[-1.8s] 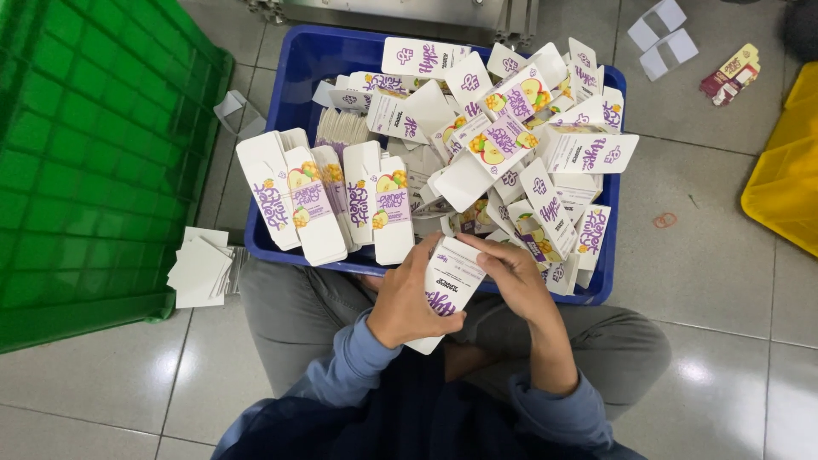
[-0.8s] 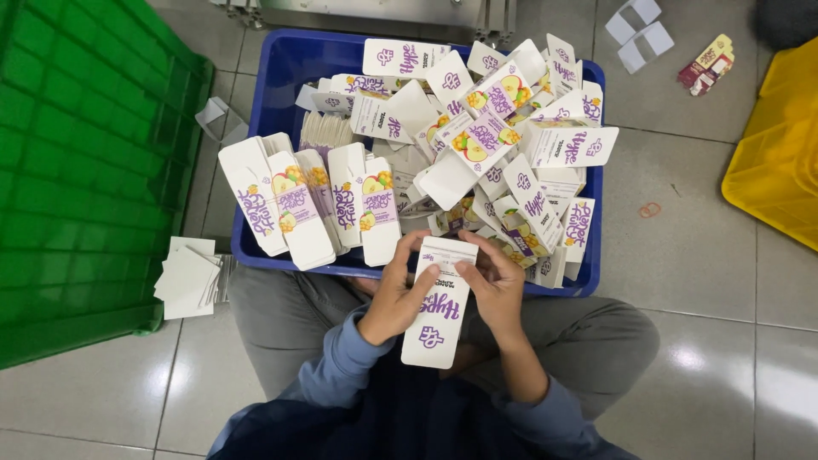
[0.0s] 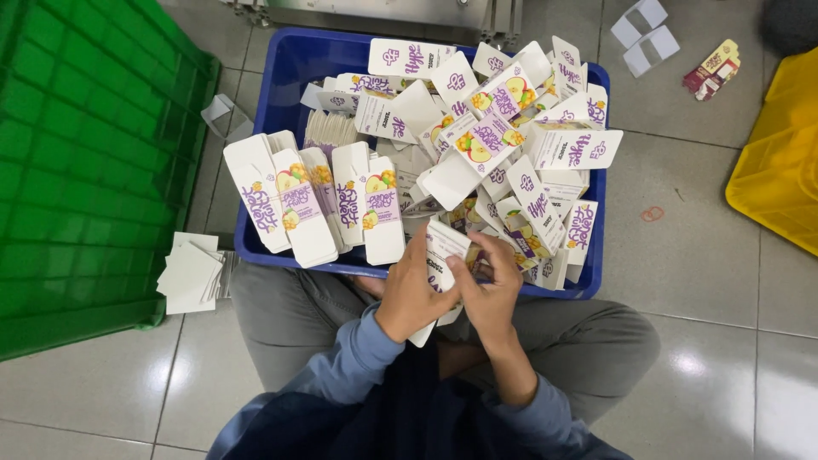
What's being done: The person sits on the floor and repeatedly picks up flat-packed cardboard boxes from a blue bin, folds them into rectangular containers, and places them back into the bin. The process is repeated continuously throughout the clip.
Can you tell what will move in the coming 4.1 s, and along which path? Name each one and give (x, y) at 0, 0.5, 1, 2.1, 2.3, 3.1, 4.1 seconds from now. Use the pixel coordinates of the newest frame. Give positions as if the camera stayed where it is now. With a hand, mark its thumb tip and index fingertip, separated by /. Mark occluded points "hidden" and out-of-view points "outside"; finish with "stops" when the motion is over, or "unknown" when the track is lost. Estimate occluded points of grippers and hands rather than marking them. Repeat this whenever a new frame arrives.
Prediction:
white and purple fruit-print carton: (442, 275) (442, 279) (452, 296) (439, 300) (441, 298) (455, 325) (436, 280)
left hand: (464, 281)/(427, 222) (464, 280)/(429, 226) (470, 289)/(452, 243) (480, 313)/(484, 264) (485, 313)/(482, 267) (470, 298)/(478, 280) (474, 293)/(439, 233)
right hand: (451, 253)/(469, 235) (447, 261)/(463, 242) (455, 267)/(458, 249) (491, 244)/(462, 217) (474, 245)/(460, 207) (479, 287)/(461, 263) (473, 275)/(471, 264)

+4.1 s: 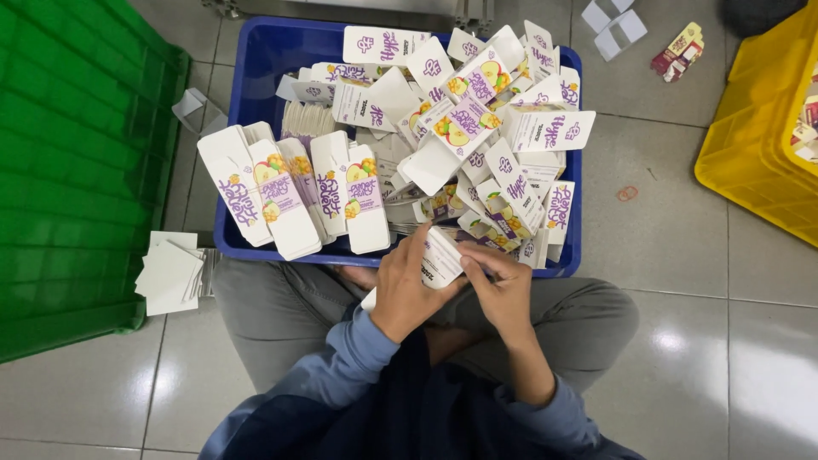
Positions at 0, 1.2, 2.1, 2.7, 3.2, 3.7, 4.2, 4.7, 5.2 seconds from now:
white and purple fruit-print carton: (424, 266) (439, 316) (437, 293) (438, 300) (435, 327) (432, 270) (425, 279) stops
left hand: (462, 278)/(427, 220) (444, 313)/(446, 288) (468, 299)/(425, 232) (456, 312)/(440, 253) (436, 318)/(447, 258) (441, 295)/(418, 226) (432, 304)/(436, 245) (436, 301)/(437, 245) (439, 306)/(433, 247)
right hand: (461, 260)/(459, 250) (453, 283)/(456, 245) (442, 283)/(453, 246) (439, 292)/(452, 256) (460, 277)/(443, 255) (463, 256)/(462, 238) (468, 263)/(460, 287) (458, 268)/(449, 237) (433, 287)/(445, 237)

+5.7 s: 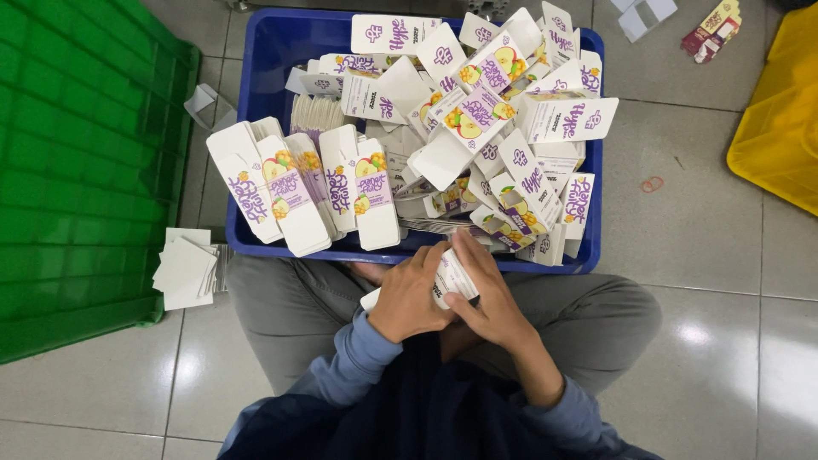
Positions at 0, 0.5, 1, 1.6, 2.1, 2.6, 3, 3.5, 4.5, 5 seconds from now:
white and purple fruit-print carton: (437, 281) (427, 299) (436, 59) (406, 49) stops
white and purple fruit-print carton: (360, 185) (360, 185) (360, 185) (387, 201) (408, 222) (377, 205) (233, 210) (400, 227) (429, 247) (438, 263)
white and purple fruit-print carton: hidden hidden hidden hidden hidden (414, 219) (358, 173) stops
left hand: (453, 304)/(445, 243) (447, 324)/(449, 257) (359, 272)/(347, 242) (379, 259)/(368, 242) (370, 237)/(356, 216) (372, 230)/(360, 223) (242, 239)/(223, 228) (437, 264)/(377, 196) (427, 258)/(415, 223) (434, 267)/(401, 197)
right hand: (445, 294)/(458, 237) (451, 304)/(461, 261) (450, 147)/(490, 108) (415, 226)/(426, 205) (445, 243)/(448, 225) (390, 257)/(434, 206) (379, 199)/(406, 169) (419, 270)/(418, 253) (442, 257)/(471, 205) (459, 255)/(468, 205)

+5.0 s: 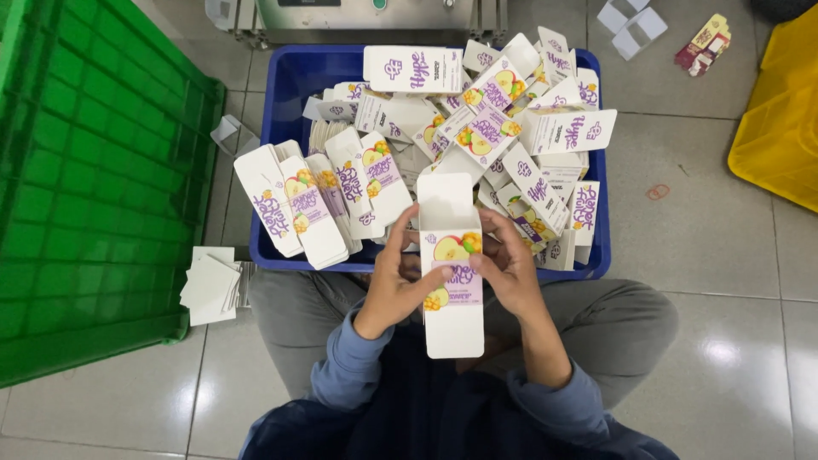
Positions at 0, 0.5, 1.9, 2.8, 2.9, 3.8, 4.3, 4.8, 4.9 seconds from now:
white and purple fruit-print carton: (451, 266) (438, 270) (455, 284) (449, 272) (449, 272) (454, 272) (452, 271) (442, 270) (437, 275)
left hand: (448, 269)/(413, 205) (416, 235)/(431, 219) (454, 292)/(445, 252) (466, 301)/(432, 222) (472, 307)/(431, 219) (457, 309)/(442, 229) (456, 311)/(436, 229) (459, 311)/(433, 229) (459, 316)/(429, 232)
right hand: (471, 258)/(478, 210) (466, 275)/(463, 237) (470, 271)/(498, 222) (466, 253)/(475, 245) (464, 254)/(473, 244) (471, 248)/(465, 232) (456, 267)/(454, 231) (454, 264)/(462, 222) (457, 269)/(464, 227)

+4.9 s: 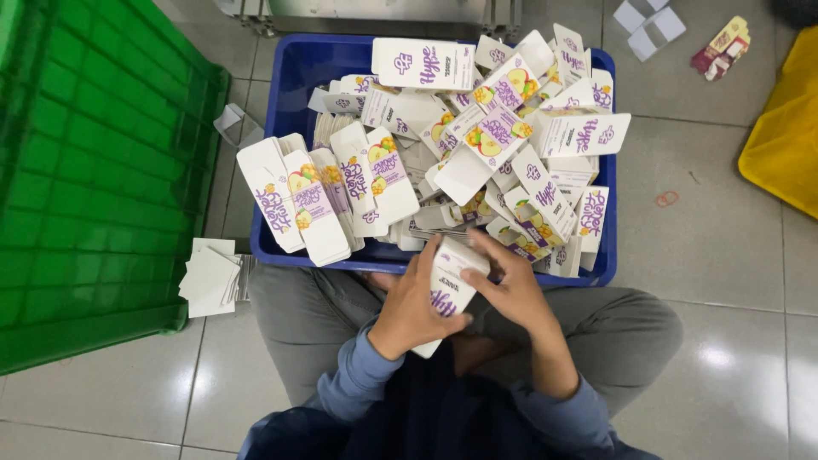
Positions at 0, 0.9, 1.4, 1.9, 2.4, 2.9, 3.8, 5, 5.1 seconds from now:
white and purple fruit-print carton: (449, 289) (381, 123) stops
white and purple fruit-print carton: (374, 178) (374, 178) (387, 194) (395, 207) (385, 214) (382, 220) (398, 233) (400, 242) (396, 242)
flat fruit-print carton blanks: hidden hidden hidden hidden (387, 217) (387, 222) (405, 234) (410, 243) (414, 244)
left hand: (462, 321)/(435, 235) (404, 263)/(400, 244) (392, 256)/(383, 238) (402, 250)/(364, 224) (408, 245)/(351, 225) (424, 248)/(348, 212) (426, 267)/(370, 207) (422, 282)/(370, 207) (420, 284)/(370, 207)
right hand: (462, 274)/(470, 231) (397, 202)/(412, 187) (438, 218)/(441, 207) (435, 240)/(442, 227) (431, 256)/(436, 246) (420, 273)/(425, 268) (422, 282)/(421, 264) (420, 298)/(421, 270) (423, 294)/(422, 268)

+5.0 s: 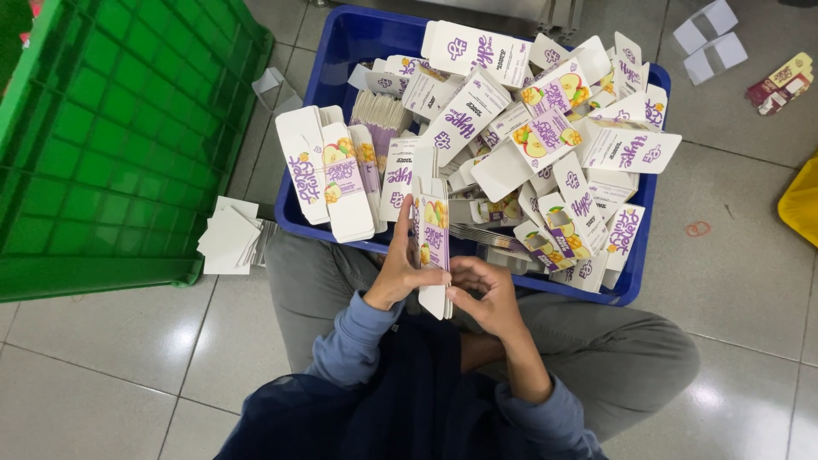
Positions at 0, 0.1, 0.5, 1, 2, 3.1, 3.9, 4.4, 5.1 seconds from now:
white and purple fruit-print carton: (432, 233) (428, 233) (375, 219) (439, 221) (457, 245) (468, 249) (473, 283) (472, 274) (478, 270)
flat fruit-print carton blanks: (442, 235) (447, 238) (454, 205) (413, 190) stops
left hand: (448, 277)/(406, 193) (446, 278)/(406, 192) (397, 268)/(377, 191) (450, 261)/(436, 243) (427, 233)/(437, 242) (467, 267)/(458, 241) (476, 292)/(467, 250) (483, 283)/(460, 217) (470, 306)/(471, 226)
right hand: (443, 292)/(447, 265) (447, 288)/(449, 263) (485, 247)/(480, 231) (444, 246)/(461, 213) (478, 246)/(487, 218) (486, 255)/(512, 211) (500, 260)/(490, 258) (498, 243)/(503, 240) (498, 247)/(500, 229)

